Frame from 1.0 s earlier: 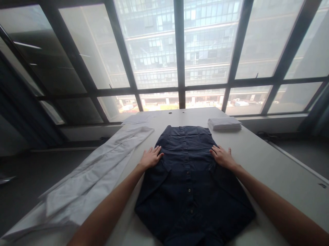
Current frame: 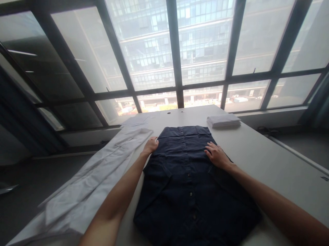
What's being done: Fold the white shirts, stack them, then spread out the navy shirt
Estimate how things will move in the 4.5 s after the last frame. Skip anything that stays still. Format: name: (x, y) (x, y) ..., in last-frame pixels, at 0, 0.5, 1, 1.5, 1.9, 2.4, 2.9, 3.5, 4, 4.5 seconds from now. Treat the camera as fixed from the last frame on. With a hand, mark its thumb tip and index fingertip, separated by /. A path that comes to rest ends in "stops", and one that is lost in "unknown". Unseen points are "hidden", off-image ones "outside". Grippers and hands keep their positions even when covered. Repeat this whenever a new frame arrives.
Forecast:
navy button-up shirt: (188, 175) (188, 174) (188, 176) (187, 172) (188, 173) (187, 174) (187, 175) (188, 174) (186, 167) (186, 165)
left hand: (157, 140)/(158, 137) (174, 141)/(171, 136) (166, 136)/(162, 135) (168, 150)/(166, 143) (161, 140)/(160, 138) unknown
right hand: (205, 151)/(204, 147) (205, 153)/(204, 148) (205, 154)/(204, 149) (204, 155)/(203, 149) (203, 160)/(202, 152) unknown

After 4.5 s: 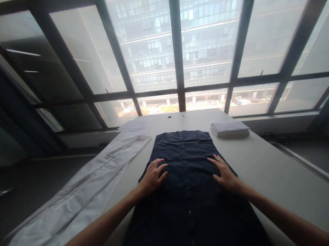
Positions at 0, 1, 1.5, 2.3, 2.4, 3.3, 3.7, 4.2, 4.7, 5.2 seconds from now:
navy button-up shirt: (188, 185) (190, 193) (189, 190) (190, 194) stops
left hand: (166, 173)/(168, 166) (115, 203)/(124, 193) (163, 181)/(165, 171) (171, 188)/(182, 186) (167, 183)/(177, 182) (158, 177)/(165, 175) stops
right hand: (215, 174)/(209, 160) (257, 175)/(254, 170) (206, 172)/(202, 162) (206, 169)/(191, 176) (210, 166)/(197, 172) (235, 155)/(220, 155) (234, 155)/(219, 155) (225, 156)/(213, 160) (240, 154)/(234, 149) (235, 155)/(226, 154)

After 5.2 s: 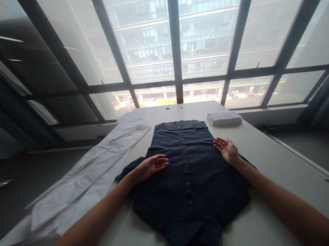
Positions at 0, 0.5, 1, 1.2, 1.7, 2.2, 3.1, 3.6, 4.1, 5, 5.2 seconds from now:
navy button-up shirt: (187, 169) (187, 169) (187, 169) (187, 169) (187, 169) (187, 169) (187, 169) (187, 169) (187, 169) (186, 165) (185, 163)
left hand: (159, 157)/(164, 157) (159, 157)/(165, 157) (159, 157)/(164, 157) (159, 157)/(164, 157) (159, 158)/(164, 156) (158, 157)/(163, 155) (149, 164)/(155, 160) (159, 149)/(164, 147) (184, 151)/(184, 142) (183, 141)/(183, 135) (174, 141)/(174, 135)
right hand: (227, 139)/(219, 138) (226, 139)/(217, 139) (225, 138)/(219, 139) (222, 141)/(217, 141) (208, 160)/(201, 160) (257, 162)/(250, 153) (227, 156)/(220, 151) (218, 145)/(212, 142) (183, 150)/(181, 142) (183, 141)/(183, 134) (193, 137)/(194, 132)

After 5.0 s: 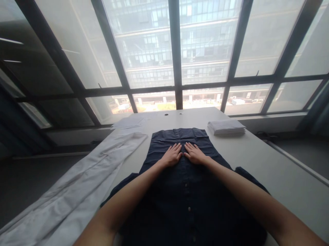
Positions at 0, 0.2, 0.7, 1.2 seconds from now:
navy button-up shirt: (186, 183) (186, 180) (185, 180) (184, 174)
left hand: (183, 153)/(183, 145) (174, 152)/(174, 145) (180, 146)/(179, 139) (167, 139)/(166, 135)
right hand: (183, 152)/(183, 144) (194, 149)/(195, 142) (183, 144)/(182, 137) (190, 137)/(190, 132)

